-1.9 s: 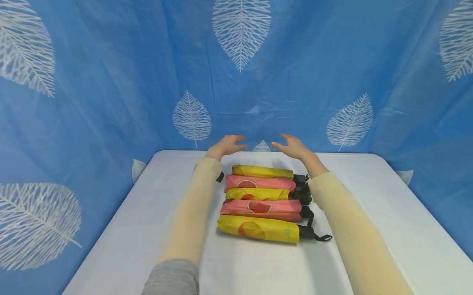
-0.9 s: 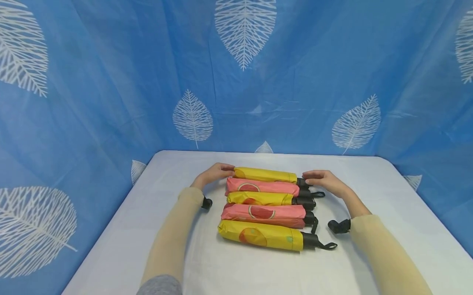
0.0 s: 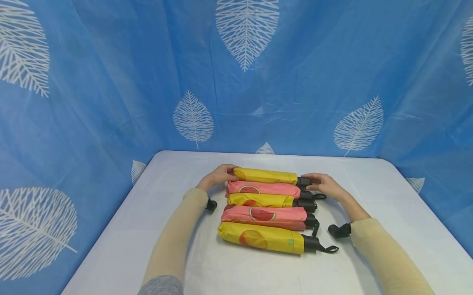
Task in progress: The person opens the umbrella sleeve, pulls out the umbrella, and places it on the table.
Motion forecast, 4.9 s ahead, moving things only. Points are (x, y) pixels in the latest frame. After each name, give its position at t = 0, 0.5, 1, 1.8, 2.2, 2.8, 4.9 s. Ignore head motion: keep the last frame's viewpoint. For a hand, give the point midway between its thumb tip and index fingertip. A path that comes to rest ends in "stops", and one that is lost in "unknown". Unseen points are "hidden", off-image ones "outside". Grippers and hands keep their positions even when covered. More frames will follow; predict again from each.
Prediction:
yellow umbrella sleeve with orange print: (265, 175) (260, 150) (260, 152) (260, 151) (258, 153) (255, 153) (248, 159)
black folded umbrella with yellow stripe: (304, 181) (302, 154) (303, 156) (305, 153) (305, 154) (307, 154) hidden
left hand: (242, 174) (234, 148) (237, 146) (235, 146) (233, 146) (232, 144) (224, 152)
right hand: (306, 182) (305, 153) (303, 154) (311, 152) (314, 152) (319, 153) unknown

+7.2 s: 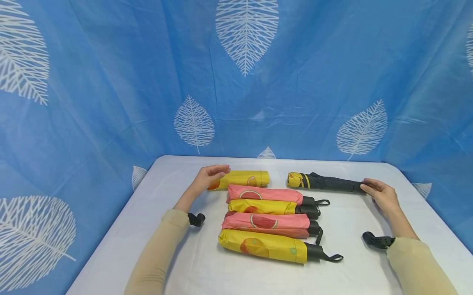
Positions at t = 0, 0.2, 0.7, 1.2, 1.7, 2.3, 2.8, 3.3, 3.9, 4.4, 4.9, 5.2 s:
pink watermelon umbrella sleeve: (265, 194) (265, 194) (265, 194) (265, 195) (266, 193) (262, 189) (261, 173) (262, 173) (264, 174) (265, 173) (258, 173) (252, 176)
black folded umbrella with yellow tip: (309, 201) (309, 201) (309, 201) (309, 200) (309, 200) (305, 200) (309, 175) (313, 174) stops
left hand: (228, 171) (235, 180) (240, 189) (243, 191) (244, 191) (239, 185) (235, 170) (236, 168) (236, 164) (234, 162) (226, 161) (221, 163)
right hand: (366, 181) (367, 181) (366, 181) (365, 182) (366, 181) (371, 170) (321, 167) (312, 172) (315, 173) (319, 172) (327, 171) (332, 173)

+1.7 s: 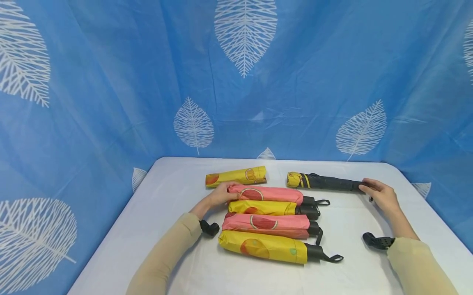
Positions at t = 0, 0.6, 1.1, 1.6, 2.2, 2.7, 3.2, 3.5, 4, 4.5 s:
pink watermelon umbrella sleeve: (265, 194) (261, 189) (260, 173) (262, 173) (263, 174) (265, 174) (258, 174) (251, 177) (244, 177) (240, 178)
black folded umbrella with yellow tip: (309, 201) (305, 200) (309, 175) (312, 174) (314, 175) (317, 174) (317, 174) (315, 175) (316, 176) (322, 179)
left hand: (244, 191) (239, 186) (234, 171) (235, 169) (236, 165) (233, 163) (226, 162) (220, 164) (212, 166) (210, 168)
right hand: (366, 181) (370, 170) (320, 167) (312, 172) (314, 173) (318, 172) (326, 171) (331, 173) (343, 175) (360, 178)

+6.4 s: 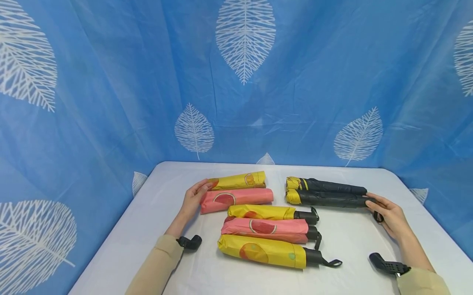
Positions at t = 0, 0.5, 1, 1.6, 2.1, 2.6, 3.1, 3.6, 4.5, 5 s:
yellow umbrella sleeve with grapefruit print: (262, 212) (262, 212) (262, 212) (263, 211) (262, 211) (261, 211) (259, 207) (253, 203) (255, 185) (257, 184)
black folded umbrella with yellow tip: (305, 216) (305, 216) (305, 216) (305, 216) (304, 214) (304, 214) (302, 213) (297, 213) (306, 186) (309, 184)
left hand: (208, 183) (217, 184) (242, 206) (248, 211) (248, 209) (248, 211) (245, 202) (240, 192) (238, 178) (239, 177)
right hand: (369, 196) (370, 198) (370, 198) (376, 196) (377, 190) (371, 188) (363, 184) (331, 183) (305, 185) (311, 183)

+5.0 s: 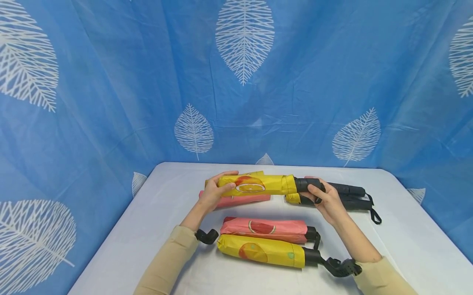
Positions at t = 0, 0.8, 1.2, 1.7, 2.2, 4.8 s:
yellow umbrella sleeve with grapefruit print: (256, 184) (259, 184) (254, 183) (252, 184) (249, 184) (235, 204)
left hand: (239, 178) (236, 177) (230, 177) (228, 177) (224, 176) (211, 197)
right hand: (310, 183) (314, 182) (321, 182) (325, 184) (331, 184) unknown

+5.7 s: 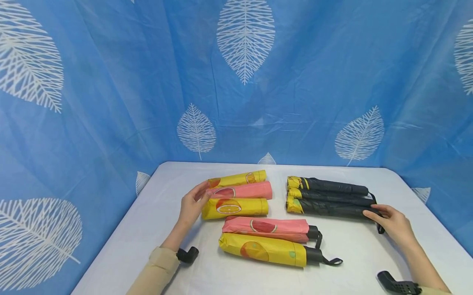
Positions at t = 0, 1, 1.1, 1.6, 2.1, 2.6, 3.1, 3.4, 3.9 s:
pink watermelon umbrella sleeve: (265, 229) (265, 229) (265, 229) (266, 229) (265, 230) (264, 223) (263, 207) (262, 204) (259, 201)
folded umbrella with black handle: (313, 233) (313, 233) (313, 233) (313, 233) (314, 234) (313, 227) (318, 209) (318, 203) (322, 200)
left hand: (211, 189) (241, 220) (241, 221) (240, 224) (240, 228) (237, 221) (234, 206) (232, 203) (229, 199)
right hand: (373, 209) (328, 210) (322, 214) (309, 229) (310, 236) (310, 228) (316, 206) (314, 202) (327, 197)

